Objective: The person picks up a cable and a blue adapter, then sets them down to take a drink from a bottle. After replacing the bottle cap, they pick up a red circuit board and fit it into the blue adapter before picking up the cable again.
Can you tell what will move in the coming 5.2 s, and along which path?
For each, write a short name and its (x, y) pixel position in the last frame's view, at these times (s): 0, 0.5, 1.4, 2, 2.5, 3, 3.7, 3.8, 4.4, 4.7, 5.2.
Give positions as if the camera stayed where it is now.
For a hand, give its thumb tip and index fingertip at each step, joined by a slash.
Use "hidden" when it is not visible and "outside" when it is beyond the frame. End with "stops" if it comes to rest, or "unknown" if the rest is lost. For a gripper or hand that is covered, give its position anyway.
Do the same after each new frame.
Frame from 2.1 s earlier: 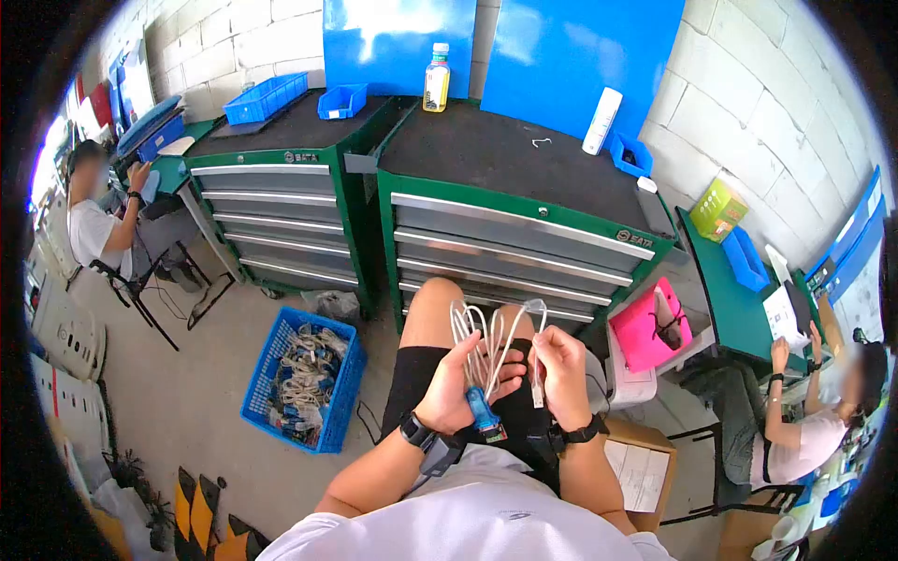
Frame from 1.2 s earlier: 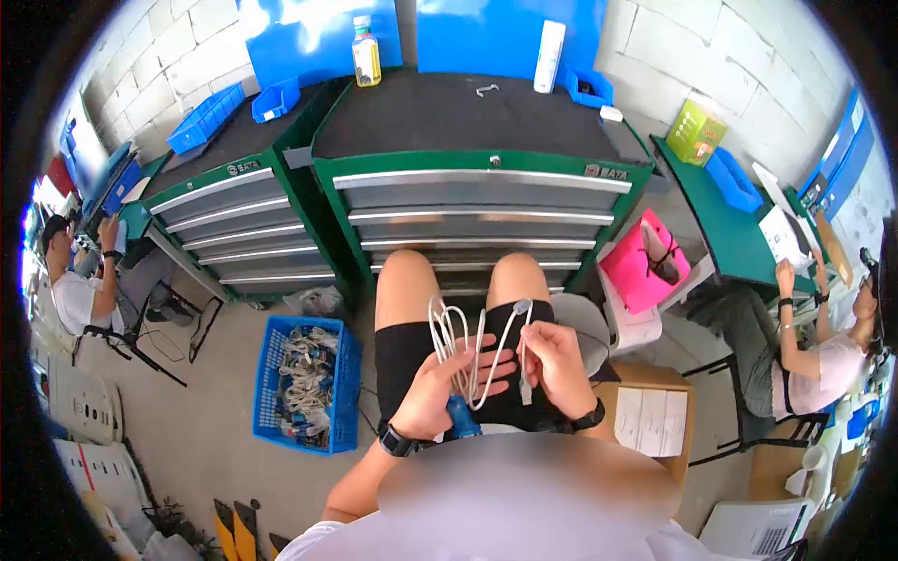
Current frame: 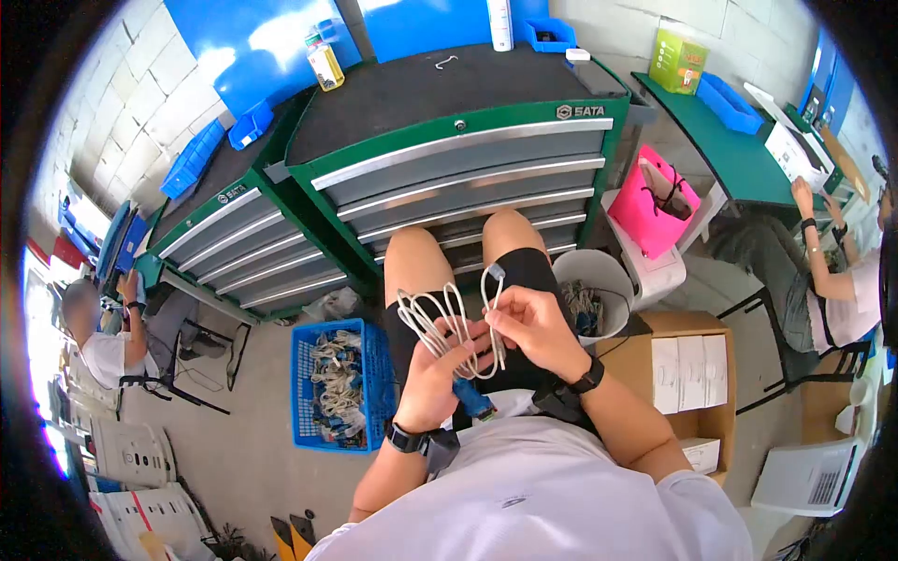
white cable with blue adapter: (457, 337) (456, 331) (439, 333) (437, 332) (439, 333) (426, 319) (419, 318) (419, 318) (413, 321) (420, 326) (462, 341)
left hand: (471, 344)/(470, 323) (472, 340)/(477, 326) (459, 346)/(460, 334) (458, 346)/(458, 334) (460, 347)/(461, 335) (446, 333)/(446, 320) (437, 326)/(440, 315) (439, 326)/(441, 315) (434, 329)/(434, 317) (439, 337)/(435, 325) (473, 350)/(480, 335)
right hand: (488, 316)/(487, 318) (479, 324)/(486, 324) (706, 508)/(701, 483) unknown

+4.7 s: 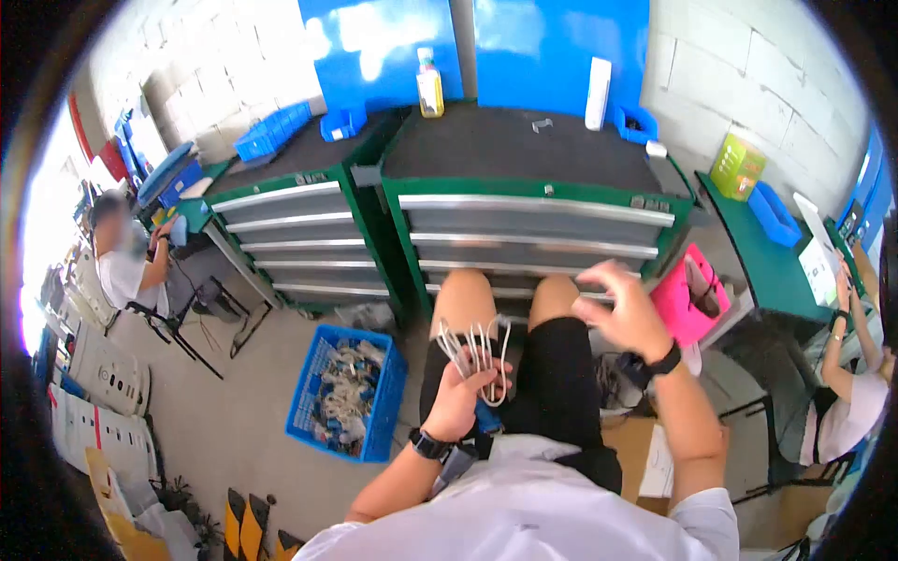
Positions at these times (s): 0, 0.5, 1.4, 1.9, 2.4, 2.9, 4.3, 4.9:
white cable with blue adapter: (477, 359) (509, 382) (492, 374) (493, 372) (522, 264) (530, 83) (529, 93) (521, 94)
left hand: (492, 373)/(491, 362) (517, 391)/(524, 380) (482, 357)/(507, 356) (477, 352)/(514, 352) (508, 243)/(538, 247) (524, 61)/(553, 82) (522, 96)/(529, 94) (517, 97)/(519, 96)
right hand: (581, 299)/(589, 275) (532, 378)/(533, 374) (542, 372)/(548, 364) (542, 373)/(542, 354) (547, 265)/(544, 241) (550, 83)/(548, 77) (535, 93)/(536, 93) (528, 102)/(531, 93)

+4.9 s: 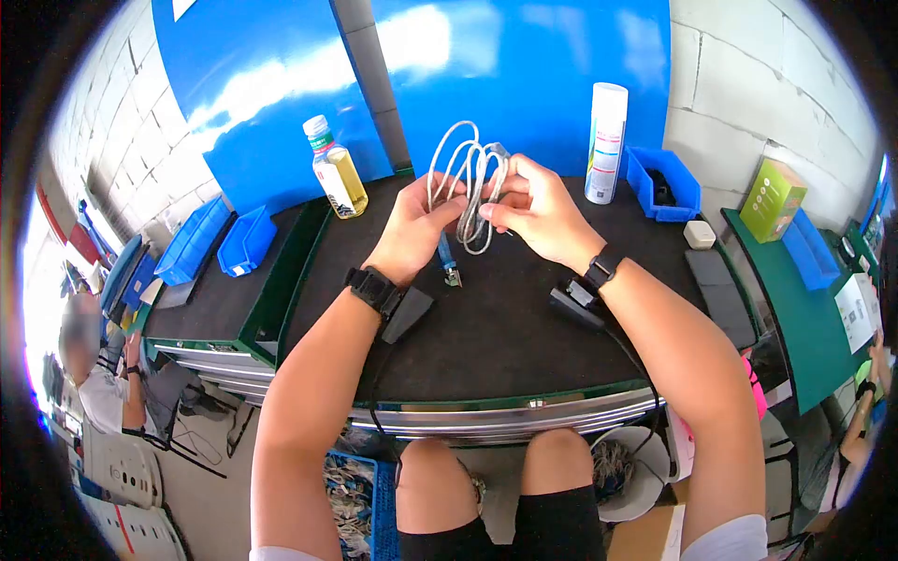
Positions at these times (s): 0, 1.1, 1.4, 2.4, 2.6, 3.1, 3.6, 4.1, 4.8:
white cable with blue adapter: (470, 189) (493, 188) (491, 184) (489, 195) (485, 190) (486, 180) (481, 178) (479, 185) (471, 218)
left hand: (464, 198)/(467, 192) (476, 196)/(498, 205) (470, 201)/(487, 196) (458, 191)/(475, 177) (453, 188)/(471, 177) (482, 211)/(479, 197) (484, 216)/(483, 210) (482, 214)/(490, 219) (472, 256)/(479, 254)
right hand: (484, 209)/(489, 184) (483, 195)/(489, 192) (493, 178)/(498, 188) (486, 190)/(486, 190) (486, 190)/(487, 190) (489, 184)/(497, 170) (484, 197)/(489, 166) (487, 192)/(487, 144) (480, 192)/(474, 197)

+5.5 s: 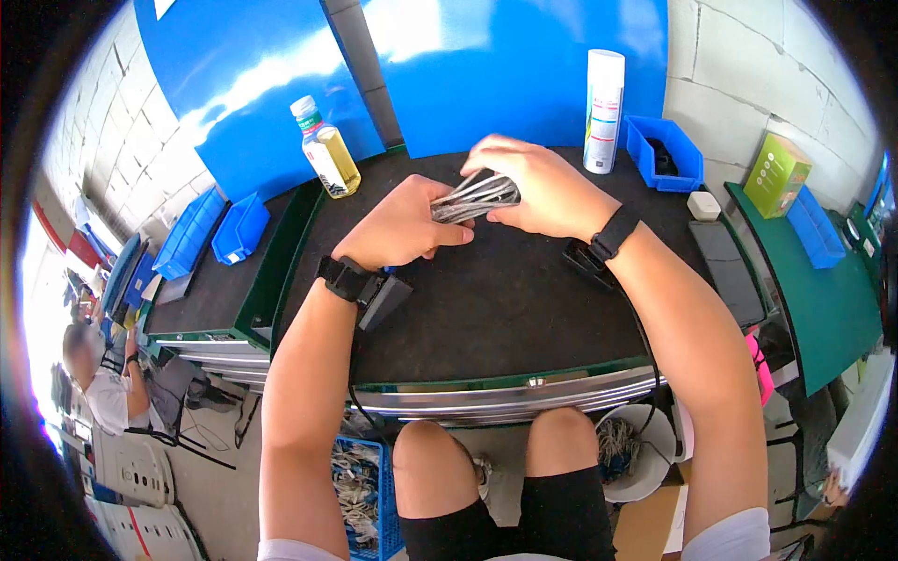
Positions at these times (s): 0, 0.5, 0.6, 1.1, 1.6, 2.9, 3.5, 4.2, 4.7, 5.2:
left hand: (471, 234)/(461, 231) (465, 239)/(458, 217) (465, 241)/(458, 218) (467, 185)/(461, 203) (477, 227)/(463, 225) (471, 223)/(462, 217) (470, 213)/(469, 217) (473, 215)/(460, 220) (479, 224)/(464, 216) (472, 220)/(461, 206)
right hand: (495, 208)/(473, 170) (500, 224)/(499, 206) (503, 221)/(502, 206) (502, 213)/(507, 205) (498, 216)/(492, 202) (491, 218)/(495, 216) (478, 204)/(489, 191) (493, 207)/(478, 180) (497, 212)/(505, 202) (487, 220)/(493, 205)

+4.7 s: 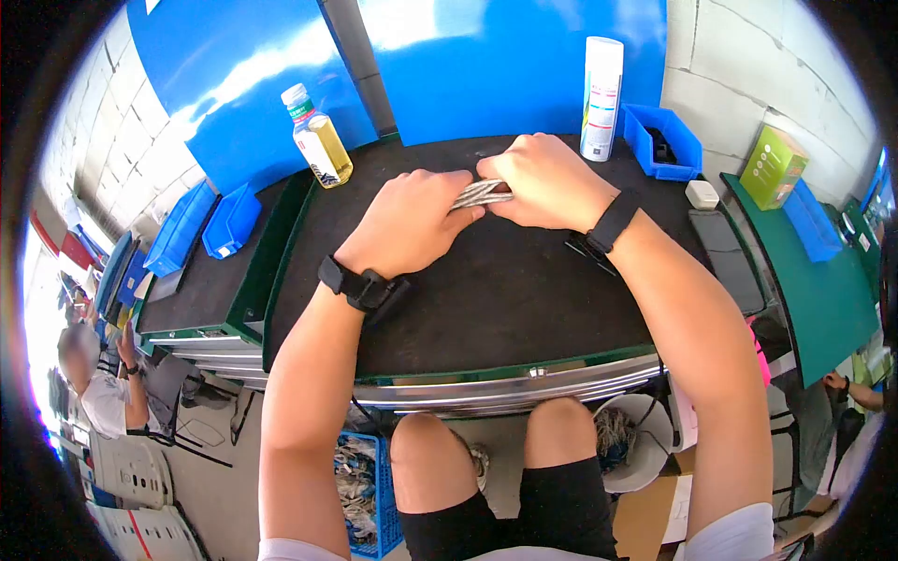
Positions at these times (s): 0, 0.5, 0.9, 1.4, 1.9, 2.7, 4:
white cable with blue adapter: (477, 195) (483, 189) (474, 183) (482, 183) (476, 188) (477, 174) (468, 150)
left hand: (476, 210)/(461, 203) (469, 206)/(458, 192) (467, 202)/(457, 182) (463, 200)/(450, 193) (467, 203)/(456, 191) (467, 189)/(457, 186) (463, 176)/(445, 201)
right hand: (495, 198)/(502, 189) (485, 207)/(490, 191) (472, 175)/(487, 180) (473, 207)/(464, 171) (476, 183)/(478, 180) (480, 185)/(486, 180) (517, 172)/(521, 173)

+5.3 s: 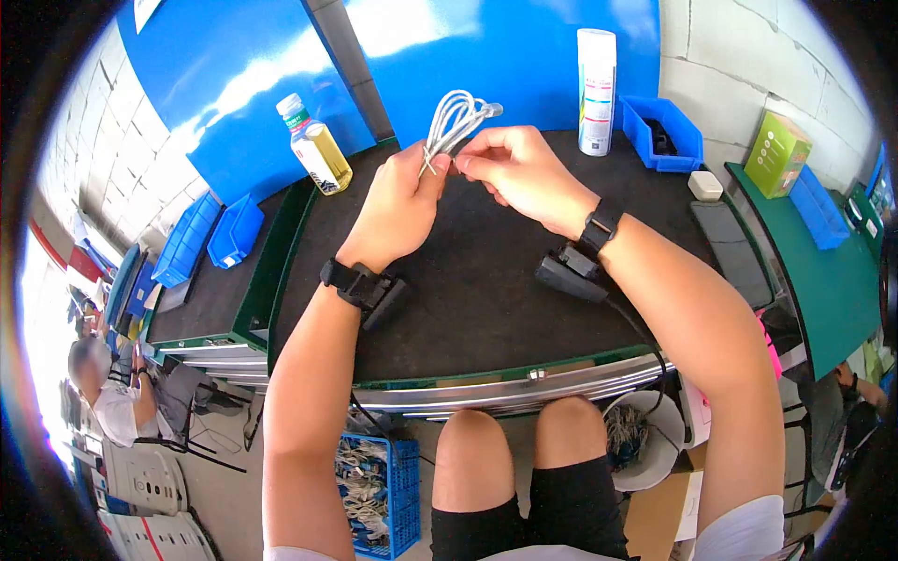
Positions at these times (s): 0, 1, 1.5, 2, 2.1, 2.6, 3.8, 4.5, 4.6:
left hand: (448, 155)/(438, 181) (448, 176)/(457, 177) (453, 168)/(457, 182) (448, 166)/(453, 183) (449, 165)/(455, 182) (456, 166)/(461, 181) (439, 142)/(455, 181) stops

